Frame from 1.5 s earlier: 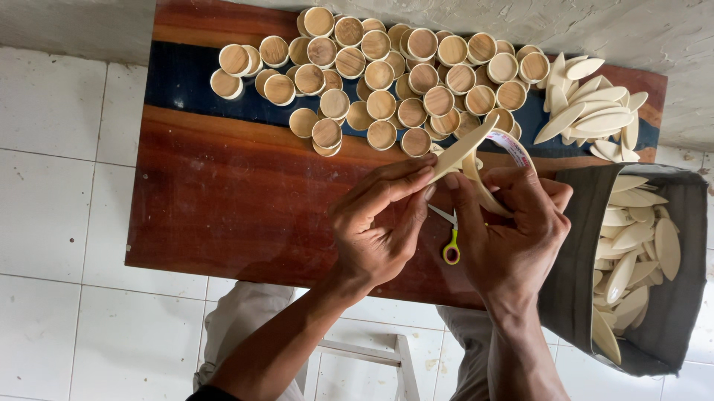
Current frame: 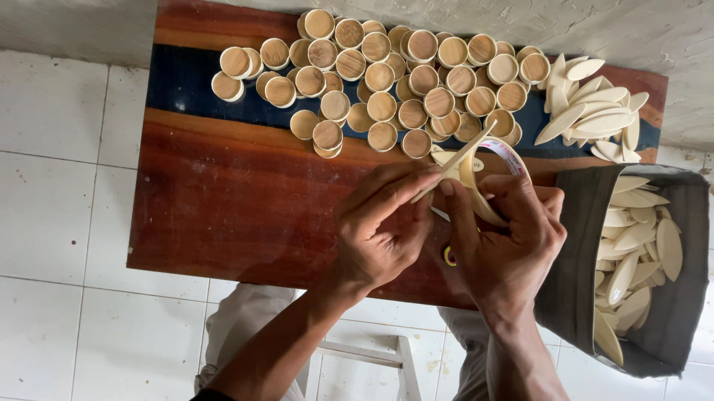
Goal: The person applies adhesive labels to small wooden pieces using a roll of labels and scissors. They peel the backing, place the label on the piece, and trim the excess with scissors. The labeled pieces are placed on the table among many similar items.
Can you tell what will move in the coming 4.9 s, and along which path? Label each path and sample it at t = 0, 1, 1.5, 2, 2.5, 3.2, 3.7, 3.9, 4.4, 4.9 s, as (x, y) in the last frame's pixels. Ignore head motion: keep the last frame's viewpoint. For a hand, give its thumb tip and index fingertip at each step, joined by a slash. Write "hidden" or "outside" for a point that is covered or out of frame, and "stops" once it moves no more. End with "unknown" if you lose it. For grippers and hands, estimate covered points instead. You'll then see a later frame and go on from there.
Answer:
roll of masking tape: (495, 180) (480, 178) (481, 169) (495, 158) (505, 160) (509, 161) (508, 162) (505, 162) (504, 165) (500, 168)
oval wooden piece marked BALI: (454, 162) (434, 155) (436, 150) (443, 145) (451, 147) (453, 150) (450, 149) (450, 150) (451, 152) (448, 158)
left hand: (428, 188)/(436, 174) (416, 172)/(420, 146) (422, 172)/(424, 161) (426, 175)/(427, 158) (429, 180)/(430, 160) (431, 181)/(432, 164) (430, 180)/(430, 162) (431, 181)/(432, 164) (429, 183)/(432, 166) (430, 185)/(435, 173)
right hand: (452, 181)/(477, 204) (443, 186)/(456, 192) (435, 171)/(451, 188) (447, 165)/(461, 188) (452, 165)/(473, 192) (454, 169)/(477, 194) (452, 167)/(476, 195) (451, 168)/(475, 197) stops

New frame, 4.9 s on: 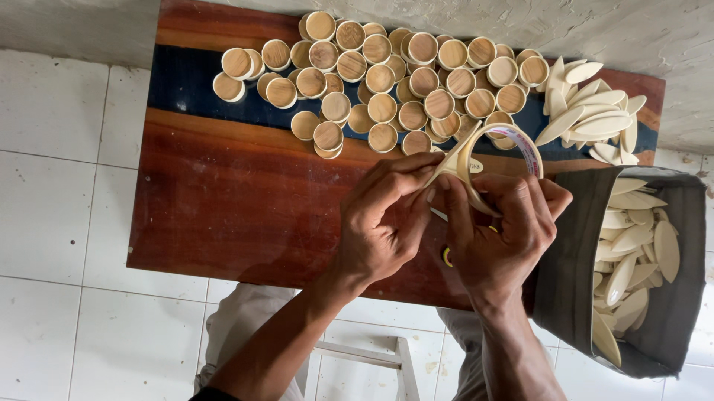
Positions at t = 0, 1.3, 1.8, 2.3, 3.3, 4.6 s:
roll of masking tape: (500, 169) (474, 166) (479, 163) (498, 147) (510, 149) (510, 156)
oval wooden piece marked BALI: (448, 159) (423, 153) (424, 163) (431, 162) (438, 169) (437, 176)
left hand: (431, 186)/(436, 174) (400, 178)/(419, 145) (418, 180)/(437, 140) (428, 181)/(440, 147) (430, 186)/(443, 162) (434, 190)/(445, 166)
right hand: (449, 174)/(473, 202) (429, 172)/(446, 187) (438, 173)/(455, 183) (453, 170)/(471, 169) (462, 170)/(481, 174) (461, 173)/(483, 183)

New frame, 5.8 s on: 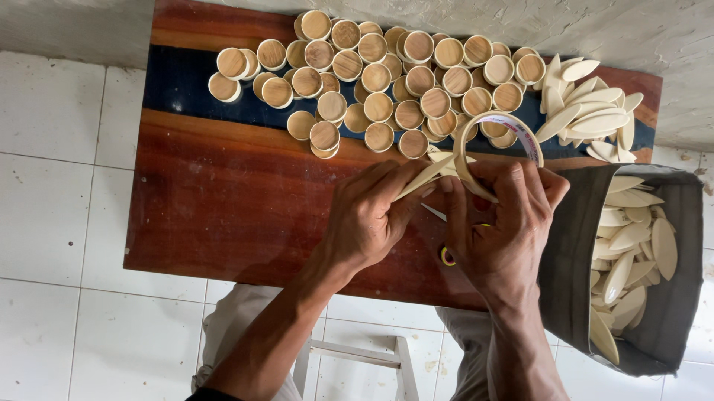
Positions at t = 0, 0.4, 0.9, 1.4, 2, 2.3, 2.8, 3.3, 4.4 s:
roll of masking tape: (499, 157) (496, 158) (494, 158) (494, 157) (493, 160) (492, 161) (478, 170) (476, 176) (489, 170)
oval wooden piece marked BALI: (424, 177) (423, 179) (423, 181) (422, 181) (422, 183) (421, 185) (421, 193) (414, 194) (422, 178)
left hand: (427, 185)/(428, 166) (425, 182)/(425, 167) (422, 183)/(423, 172) (428, 185)/(423, 171) (430, 188)/(421, 178) (431, 190)/(425, 176) (429, 200)/(433, 189) (424, 203)/(441, 182) (421, 188)/(438, 166)
right hand: (452, 174)/(469, 182) (448, 174)/(469, 184) (445, 177)/(469, 186) (447, 176)/(467, 186) (444, 179)/(466, 186) (447, 179)/(468, 189) (444, 192)/(447, 174) (439, 190)/(442, 181) (452, 185)/(468, 193)

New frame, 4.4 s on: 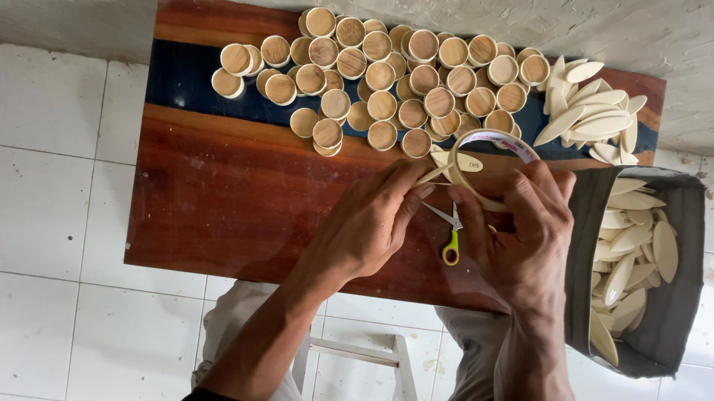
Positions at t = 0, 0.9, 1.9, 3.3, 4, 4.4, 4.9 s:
roll of masking tape: (494, 170) (500, 170) (494, 172) (461, 174) (457, 174) (454, 175) (442, 177)
oval wooden piece marked BALI: (426, 178) (435, 189) (431, 193) (404, 196) (405, 195) (405, 193) (394, 190)
left hand: (426, 188)/(443, 166) (435, 198)/(450, 174) (437, 209)/(443, 188) (434, 188)/(442, 197) (432, 184)/(435, 196) (429, 181)/(413, 206) (412, 175)/(402, 202)
right hand: (456, 185)/(473, 193) (463, 186)/(485, 193) (461, 187)/(484, 195) (448, 194)/(452, 197) (439, 191)/(455, 197) (438, 195)/(446, 194) (417, 189)/(420, 181)

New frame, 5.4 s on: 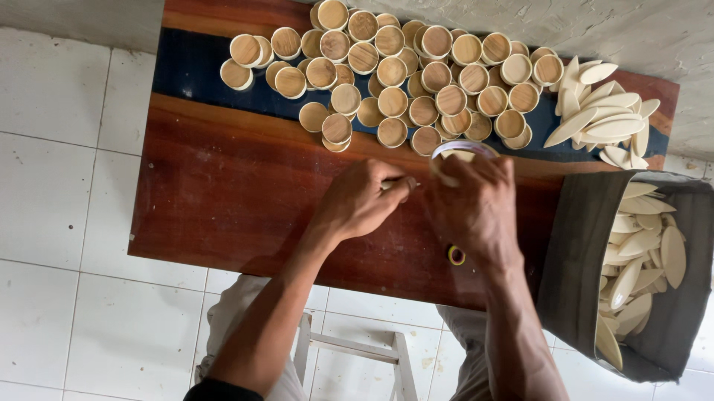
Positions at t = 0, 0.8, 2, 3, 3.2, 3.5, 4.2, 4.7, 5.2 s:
roll of masking tape: (464, 165) (454, 167) (459, 163) (495, 144) (489, 148) (458, 167) (457, 168) (455, 175) (452, 177)
oval wooden piece marked BALI: (393, 184) (411, 181) (417, 189) (428, 199) (416, 186) (409, 159) (410, 149) (420, 152) (417, 150)
left hand: (411, 175)/(406, 200) (438, 163)/(434, 193) (445, 178)/(450, 185) (437, 179)/(442, 173) (409, 179)/(445, 171) (448, 192)/(447, 163) (436, 178)/(435, 176) (438, 184)/(435, 181) (433, 184)/(433, 180)
right hand: (428, 179)/(443, 183) (432, 180)/(439, 174) (450, 177)/(452, 182) (452, 176)/(453, 165) (458, 180)/(461, 173) (439, 178)/(448, 171) (443, 185)/(445, 178) (439, 197)/(444, 193) (433, 194)/(442, 196)

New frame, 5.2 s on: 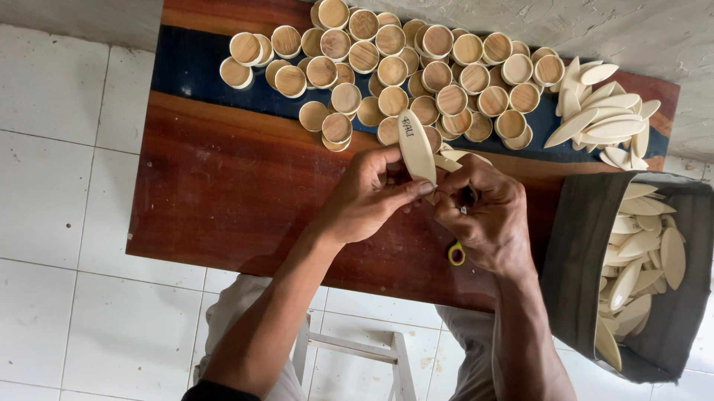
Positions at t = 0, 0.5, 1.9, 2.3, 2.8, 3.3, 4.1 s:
roll of masking tape: (453, 177) (455, 169) (459, 168) (466, 160) (474, 159) (531, 143) (679, 164)
oval wooden piece marked BALI: (417, 150) (418, 152) (417, 153) (422, 151) (427, 152) (409, 146) (400, 139)
left hand: (433, 185)/(434, 180) (439, 181)/(442, 170) (435, 184)/(440, 169) (438, 178)/(442, 164) (442, 177)/(443, 161) (430, 170)/(439, 162) (433, 167)/(436, 158)
right hand: (433, 195)/(442, 197) (437, 189)/(448, 194) (443, 198)/(452, 193) (450, 188)/(460, 190) (459, 196)/(469, 194) (530, 162)/(519, 173) (701, 138)/(668, 152)

